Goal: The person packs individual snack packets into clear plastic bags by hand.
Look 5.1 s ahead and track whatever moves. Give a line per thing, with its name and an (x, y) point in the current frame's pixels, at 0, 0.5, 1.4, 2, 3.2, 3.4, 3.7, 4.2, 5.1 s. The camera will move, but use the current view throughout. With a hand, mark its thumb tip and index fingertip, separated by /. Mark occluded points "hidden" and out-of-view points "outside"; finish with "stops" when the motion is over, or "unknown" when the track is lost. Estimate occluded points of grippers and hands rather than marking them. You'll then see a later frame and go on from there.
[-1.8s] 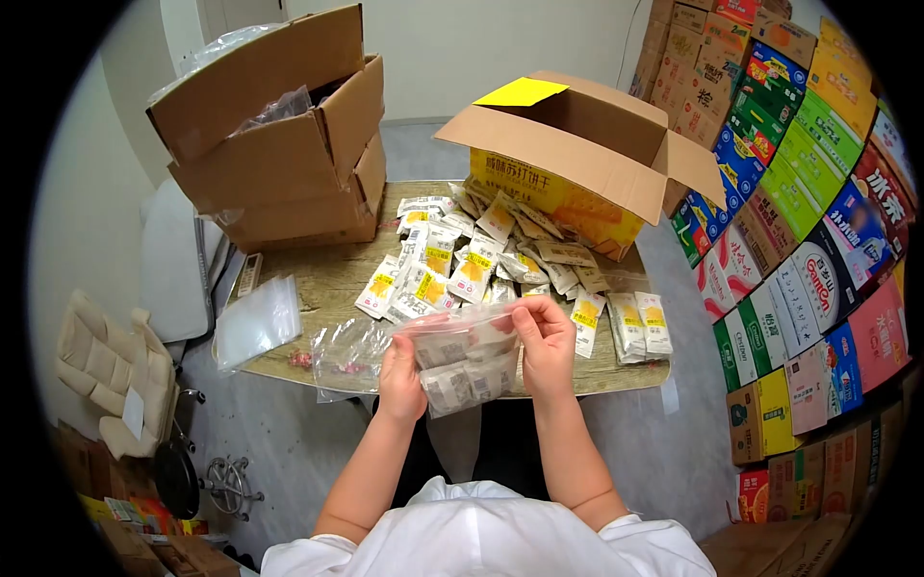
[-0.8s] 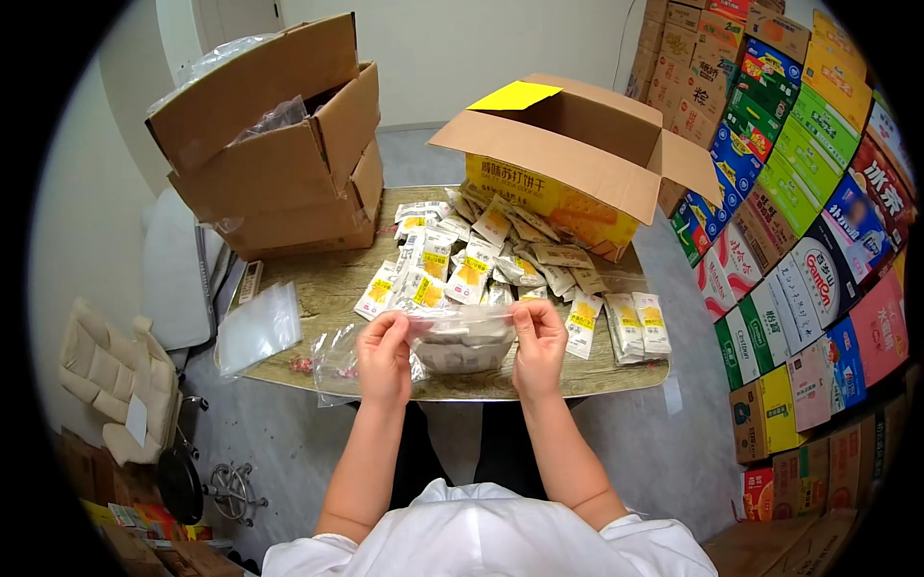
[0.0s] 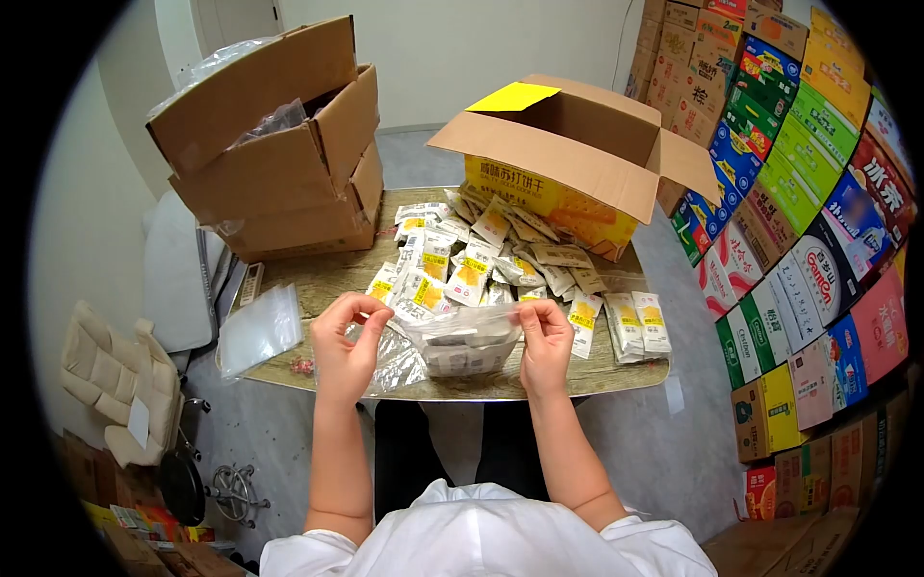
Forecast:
clear zip bag filled with snack packets: (462, 340) (462, 340) (498, 350) (461, 343) (517, 368) (499, 343) (563, 325) (633, 310) (630, 309)
clear plastic zip bag: (378, 362) (378, 362) (378, 362) (378, 362) (378, 362) (378, 362) (378, 362) (378, 362) (358, 359)
left hand: (387, 316)/(384, 313) (395, 320)/(393, 315) (489, 325)/(488, 322) (402, 328)/(398, 327) (487, 405)/(505, 394) (483, 387)/(487, 371) (504, 406)/(498, 369) (474, 387)/(481, 379) (397, 373)/(388, 368)
right hand: (524, 308)/(519, 311) (524, 308)/(519, 310) (507, 321)/(502, 321) (518, 308)/(514, 311) (526, 334)/(484, 333) (552, 334)/(509, 330) (573, 352)/(594, 310) (652, 315)/(664, 304) (492, 346)/(496, 336)

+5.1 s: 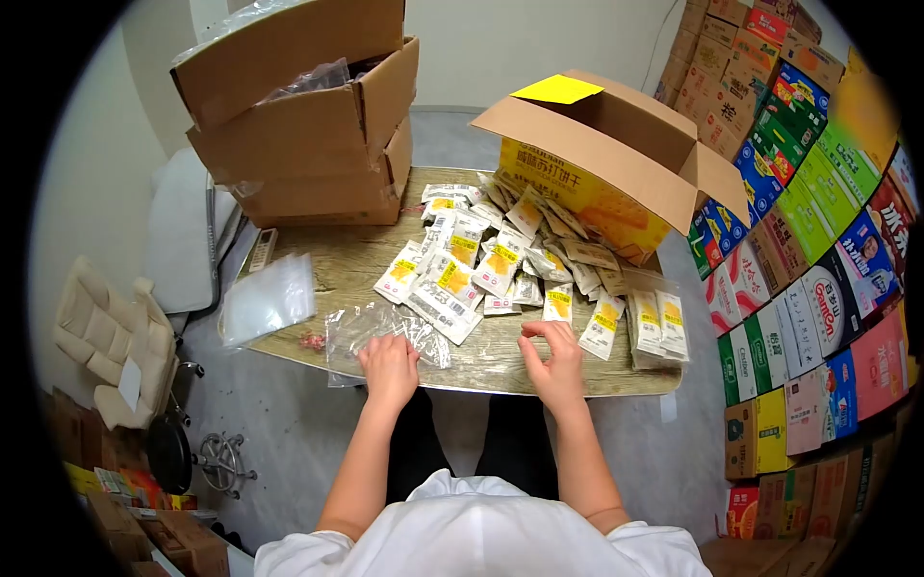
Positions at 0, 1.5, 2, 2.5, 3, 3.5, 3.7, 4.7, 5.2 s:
clear plastic zip bag: (384, 342) (392, 342) (397, 347) (399, 350) (396, 352) (396, 347) (401, 346) (402, 346) (412, 345)
white and yellow snack packet: (443, 312) (443, 312) (443, 312) (443, 312) (433, 308) (462, 329) (476, 343) (496, 324) (515, 332)
left hand: (416, 357)/(406, 352) (438, 336)/(434, 347) (428, 341)/(424, 356) (419, 339)/(418, 352) (419, 339)/(418, 353) (405, 335)/(409, 346) (409, 334)/(411, 345) (433, 336)/(432, 348) (458, 343)/(455, 349)
right hand: (525, 340)/(529, 330) (445, 349)/(451, 348) (440, 339)/(447, 342) (448, 334)/(447, 330) (452, 337)/(454, 320) (494, 343)/(485, 317) (514, 337)/(509, 318) (528, 332)/(532, 325) (546, 335)/(547, 329)

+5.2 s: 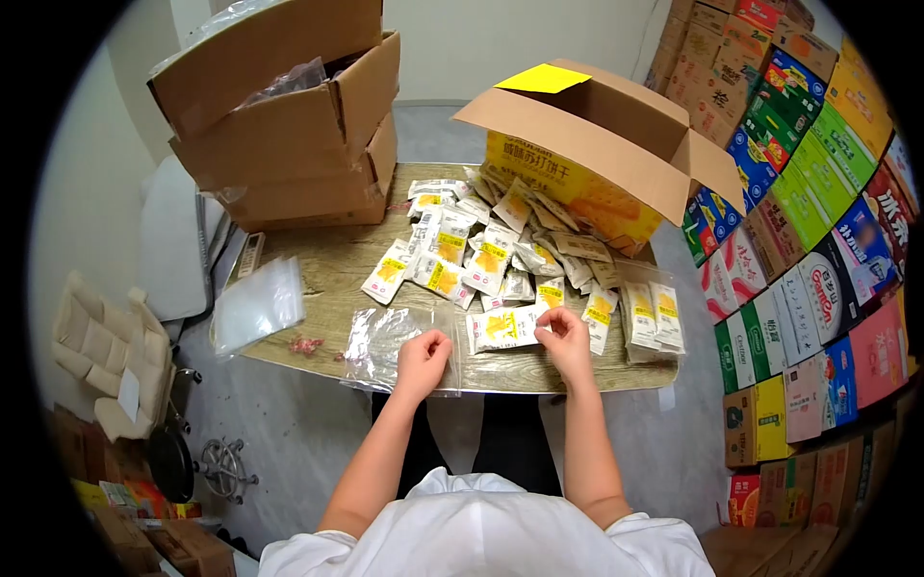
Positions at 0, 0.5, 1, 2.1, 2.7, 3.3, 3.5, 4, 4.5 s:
clear plastic zip bag: (400, 348) (401, 349) (400, 350) (413, 342) stops
white and yellow snack packet: (505, 329) (503, 339) (492, 337) (429, 319) (406, 322) stops
white and yellow snack packet: (598, 316) (598, 316) (598, 316) (598, 316) (598, 316) (591, 317) (537, 348) (514, 350) (517, 346)
right hand: (537, 331)/(539, 325) (548, 341)/(538, 329) (525, 342)/(517, 329) (463, 336)/(457, 337) (535, 327)/(539, 310) (582, 339)/(585, 328) (551, 328)/(556, 313) (488, 376)/(498, 328) (537, 341)/(558, 316)

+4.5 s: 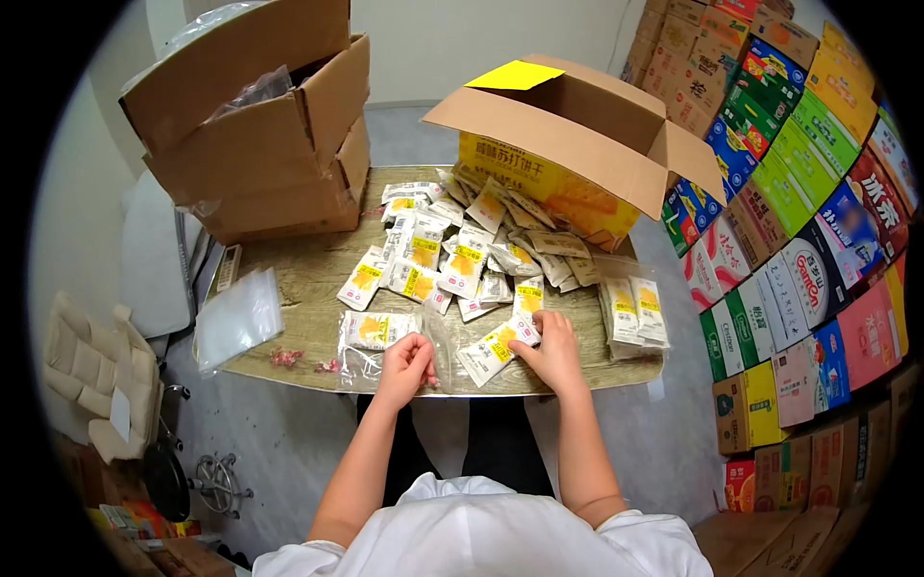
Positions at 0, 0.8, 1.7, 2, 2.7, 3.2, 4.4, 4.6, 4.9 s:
white and yellow snack packet: (497, 349) (500, 346) (440, 353) (388, 375) (371, 379) (377, 372) stops
white and yellow snack packet: (528, 300) (528, 300) (528, 300) (528, 300) (528, 300) (529, 299) (547, 331) (534, 333) (519, 344)
left hand: (430, 345)/(431, 354) (429, 344)/(431, 355) (439, 348)/(435, 354) (446, 356)/(440, 360) (434, 343)/(437, 354) (449, 339)/(450, 350) (436, 347)/(430, 350) stops
right hand: (517, 342)/(537, 316) (537, 335)/(540, 330) (452, 352)/(457, 351) (446, 371)/(444, 365) (441, 370)/(436, 368) (522, 328)/(525, 308) (556, 361)/(574, 343) (557, 358)/(570, 343) (551, 362)/(555, 333)

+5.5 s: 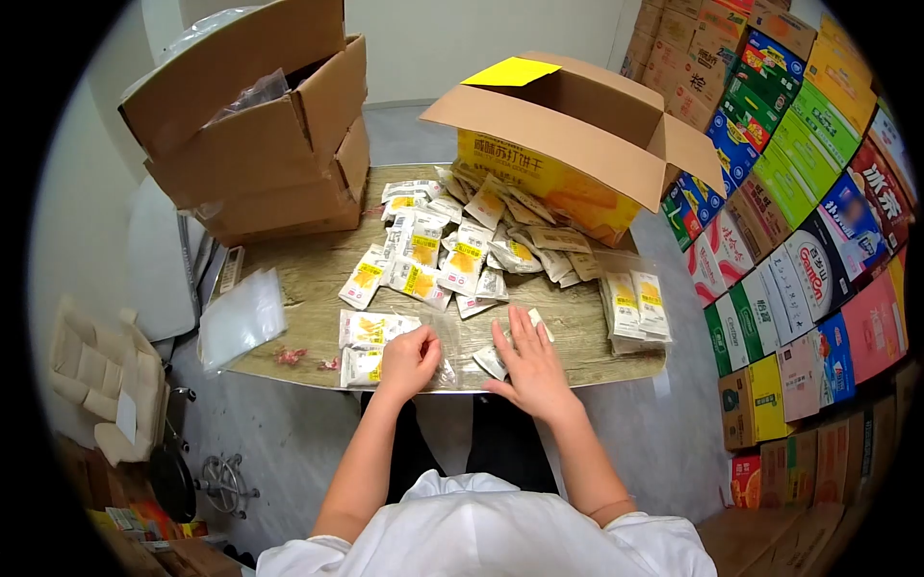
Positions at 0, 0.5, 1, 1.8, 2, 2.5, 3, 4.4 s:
white and yellow snack packet: (511, 346) (508, 348) (517, 323) (473, 361) (455, 359) (403, 346) hidden hidden
white and yellow snack packet: (515, 255) (515, 255) (515, 255) (515, 255) (515, 255) (515, 255) (515, 255) (517, 336)
left hand: (437, 344)/(432, 347) (433, 341)/(428, 346) (424, 338)/(421, 348) (441, 347)/(438, 354) (444, 350)/(440, 354) (442, 349)/(436, 354) (428, 329)/(423, 337) (410, 332)/(409, 344)
right hand: (486, 385)/(496, 326) (543, 355)/(521, 329) (544, 333)/(543, 310) (485, 356)/(486, 344) (464, 351)/(463, 339) (437, 342)/(429, 317) (437, 322)/(422, 316) (471, 389)/(477, 337)

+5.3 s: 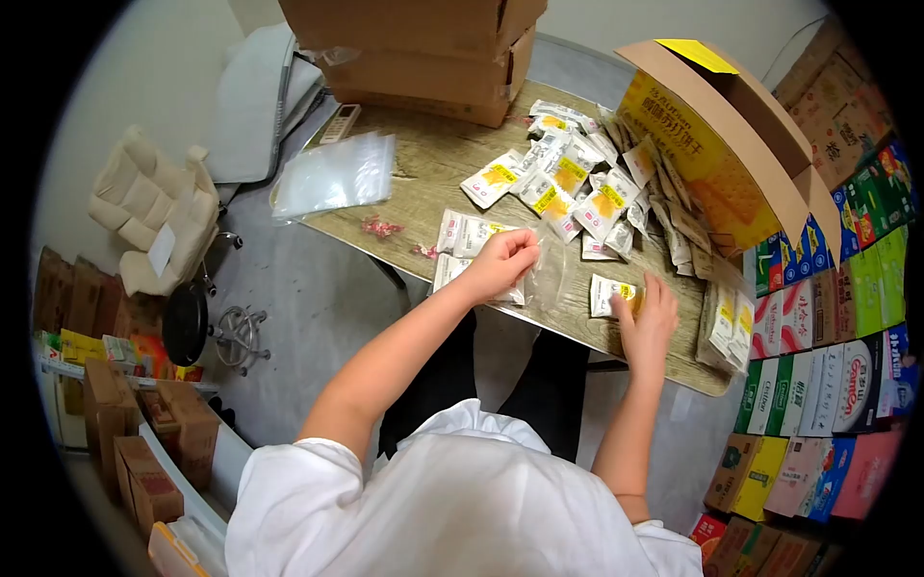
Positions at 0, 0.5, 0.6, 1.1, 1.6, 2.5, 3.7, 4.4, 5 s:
clear plastic zip bag: (491, 261) (496, 262) (497, 262) (496, 264) (499, 271) (494, 278) (575, 314) (608, 278) (606, 285)
white and yellow snack packet: (474, 235) (476, 235) (478, 236) (488, 238) (495, 243) (490, 243) hidden hidden hidden
white and yellow snack packet: (618, 299) (625, 303) (628, 303) (610, 294) (527, 275) hidden hidden hidden hidden
left hand: (539, 251)/(531, 261) (540, 252)/(531, 263) (540, 252)/(530, 263) (553, 265)/(542, 272) (573, 285)/(565, 282) (514, 353)/(522, 258) (541, 266)/(570, 264) (565, 234)/(594, 234) (591, 235)/(586, 213)
right hand: (619, 299)/(647, 273) (631, 324)/(656, 298) (636, 326)/(660, 308) (618, 306)/(630, 295) (549, 293)/(543, 281) (525, 294)/(523, 285) (644, 270)/(628, 257) (667, 255)/(660, 247) (663, 266)/(661, 265)

